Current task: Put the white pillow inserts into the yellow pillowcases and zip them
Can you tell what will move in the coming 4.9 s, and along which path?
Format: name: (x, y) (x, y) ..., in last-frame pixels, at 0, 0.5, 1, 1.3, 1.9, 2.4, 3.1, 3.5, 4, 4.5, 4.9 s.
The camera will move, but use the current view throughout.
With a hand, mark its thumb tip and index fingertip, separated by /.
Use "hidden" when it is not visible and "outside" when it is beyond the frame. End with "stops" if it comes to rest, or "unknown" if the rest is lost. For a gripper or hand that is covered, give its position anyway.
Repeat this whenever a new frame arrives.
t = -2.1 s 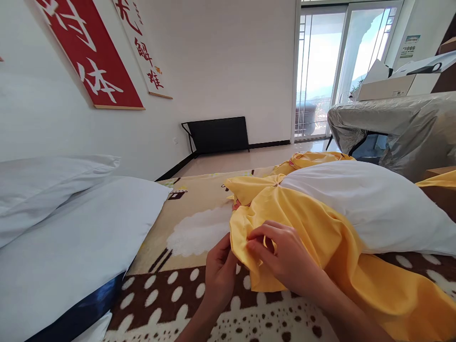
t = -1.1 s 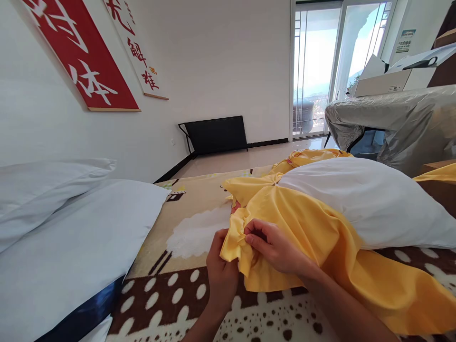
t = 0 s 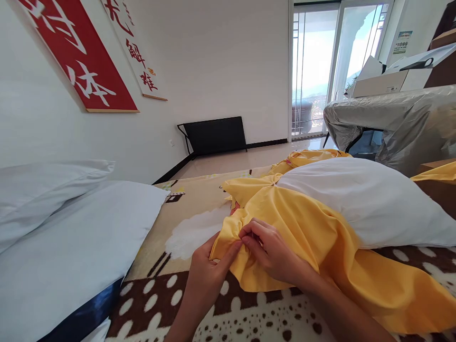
yellow pillowcase with cat print: (299, 225) (300, 226) (254, 243) (242, 248) (253, 258) (241, 256) (241, 234) (240, 228) (235, 233) (205, 263) (207, 257)
white pillow insert: (367, 201) (367, 201) (367, 201) (367, 201) (367, 201) (367, 201) (367, 201) (367, 201) (335, 232) (325, 259) (335, 258)
left hand: (244, 245)/(238, 245) (223, 236)/(223, 232) (165, 227)/(162, 225) (169, 231)/(166, 230) (172, 241)/(175, 233) (170, 240)/(173, 240) (178, 233)/(176, 234) (171, 231)/(171, 230) (170, 231)/(167, 233) unknown
right hand: (245, 239)/(244, 244) (250, 233)/(245, 235) (270, 217)/(279, 229) (243, 251)/(236, 235) (317, 271)/(300, 261) (242, 263)/(243, 253) (253, 242)/(256, 238) (255, 222)/(256, 219) (276, 252)/(276, 251) (238, 338)/(239, 320) (238, 339)/(238, 319)

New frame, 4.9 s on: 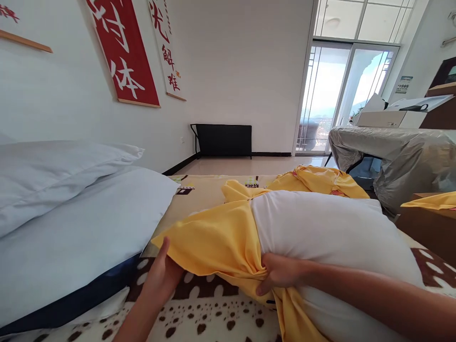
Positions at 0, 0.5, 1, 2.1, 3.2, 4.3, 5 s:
yellow pillowcase with cat print: (228, 239) (231, 244) (246, 241) (255, 236) (235, 186) (250, 208) (248, 214)
white pillow insert: (338, 245) (361, 255) (364, 265) (354, 255) (432, 169) (366, 242) (354, 234)
left hand: (175, 240)/(185, 234) (241, 256)/(237, 253) (219, 224)/(217, 220) (265, 277)/(273, 282) (310, 224)/(311, 221) (213, 195)/(213, 192) (201, 197)/(202, 193)
right hand: (256, 302)/(254, 290) (266, 304)/(260, 291) (282, 238)/(276, 240) (288, 200)/(291, 206) (290, 199)/(297, 210) (324, 210)/(312, 196) (304, 176)/(299, 177)

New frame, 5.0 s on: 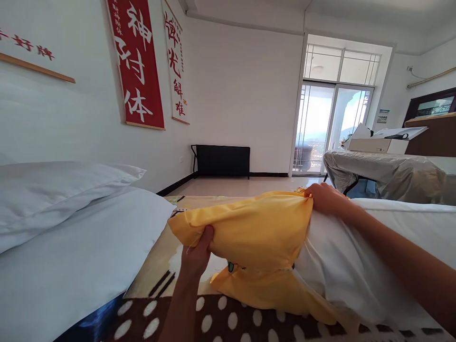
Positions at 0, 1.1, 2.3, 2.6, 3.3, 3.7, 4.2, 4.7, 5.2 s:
yellow pillowcase with cat print: (256, 242) (259, 243) (260, 249) (266, 251) (264, 256) (253, 242) (271, 275) (256, 261) (261, 262)
white pillow insert: (370, 266) (387, 277) (399, 283) (402, 284) (399, 280) (386, 271) (365, 261) stops
left hand: (210, 224)/(209, 219) (199, 226)/(195, 216) (215, 244)/(203, 229) (212, 221)/(205, 217) (197, 224)/(186, 225) (204, 219)/(203, 220) (200, 223)/(205, 237) (183, 228)/(195, 238) (198, 230)/(206, 234)
right hand: (311, 200)/(305, 202) (317, 206)/(308, 202) (320, 213)/(314, 206) (328, 228)/(320, 222) (318, 218)/(315, 220) (311, 205)/(303, 203) (221, 227)/(220, 209) (214, 204)/(218, 213) (209, 218)/(218, 226)

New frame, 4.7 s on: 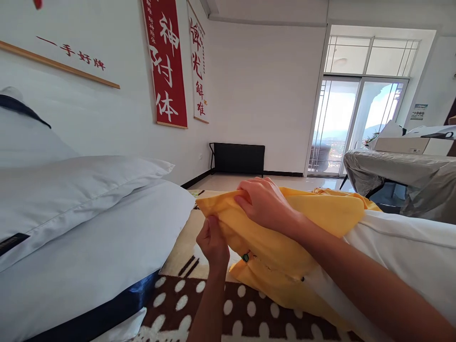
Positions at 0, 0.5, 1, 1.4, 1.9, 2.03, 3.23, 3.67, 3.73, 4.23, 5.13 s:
yellow pillowcase with cat print: (278, 252) (283, 253) (282, 252) (284, 248) (284, 252) (284, 252) (286, 264) stops
left hand: (213, 216)/(221, 226) (225, 219)/(231, 223) (227, 217)/(231, 214) (226, 216)/(225, 212) (229, 216)/(226, 216) (227, 215)/(224, 215) (214, 218)/(223, 229) unknown
right hand: (240, 196)/(244, 204) (236, 208)/(243, 216) (238, 205)/(242, 212) (247, 200)/(253, 208) (244, 207)/(249, 214) (245, 204)/(249, 209) (240, 219)/(236, 223) (228, 230)/(227, 230) (228, 226)/(229, 226) (237, 212)/(237, 216) (238, 214)/(234, 219)

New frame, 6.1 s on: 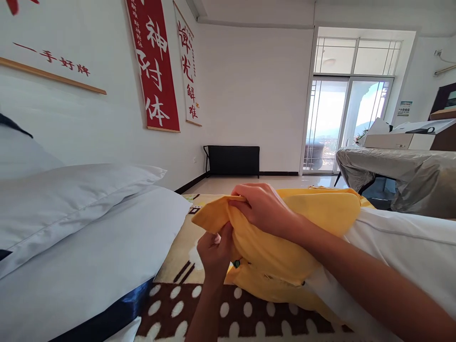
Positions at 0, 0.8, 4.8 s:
yellow pillowcase with cat print: (279, 255) (280, 258) (229, 234)
white pillow insert: (388, 261) (388, 261) (410, 274)
left hand: (229, 225)/(229, 229) (222, 221)/(212, 222) unknown
right hand: (233, 200)/(239, 210) (231, 215)/(229, 226) (329, 201)/(323, 197)

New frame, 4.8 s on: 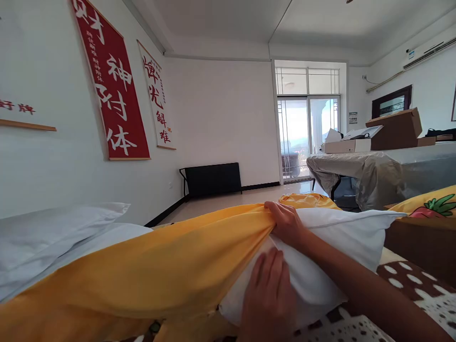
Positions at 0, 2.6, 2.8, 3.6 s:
yellow pillowcase with cat print: (175, 266) (253, 226) (251, 225) (243, 236)
white pillow insert: (313, 266) (267, 295) (266, 291) (286, 293)
right hand: (270, 216)/(265, 213) (288, 244)/(290, 242) (286, 243)/(284, 232) (281, 242)/(278, 227)

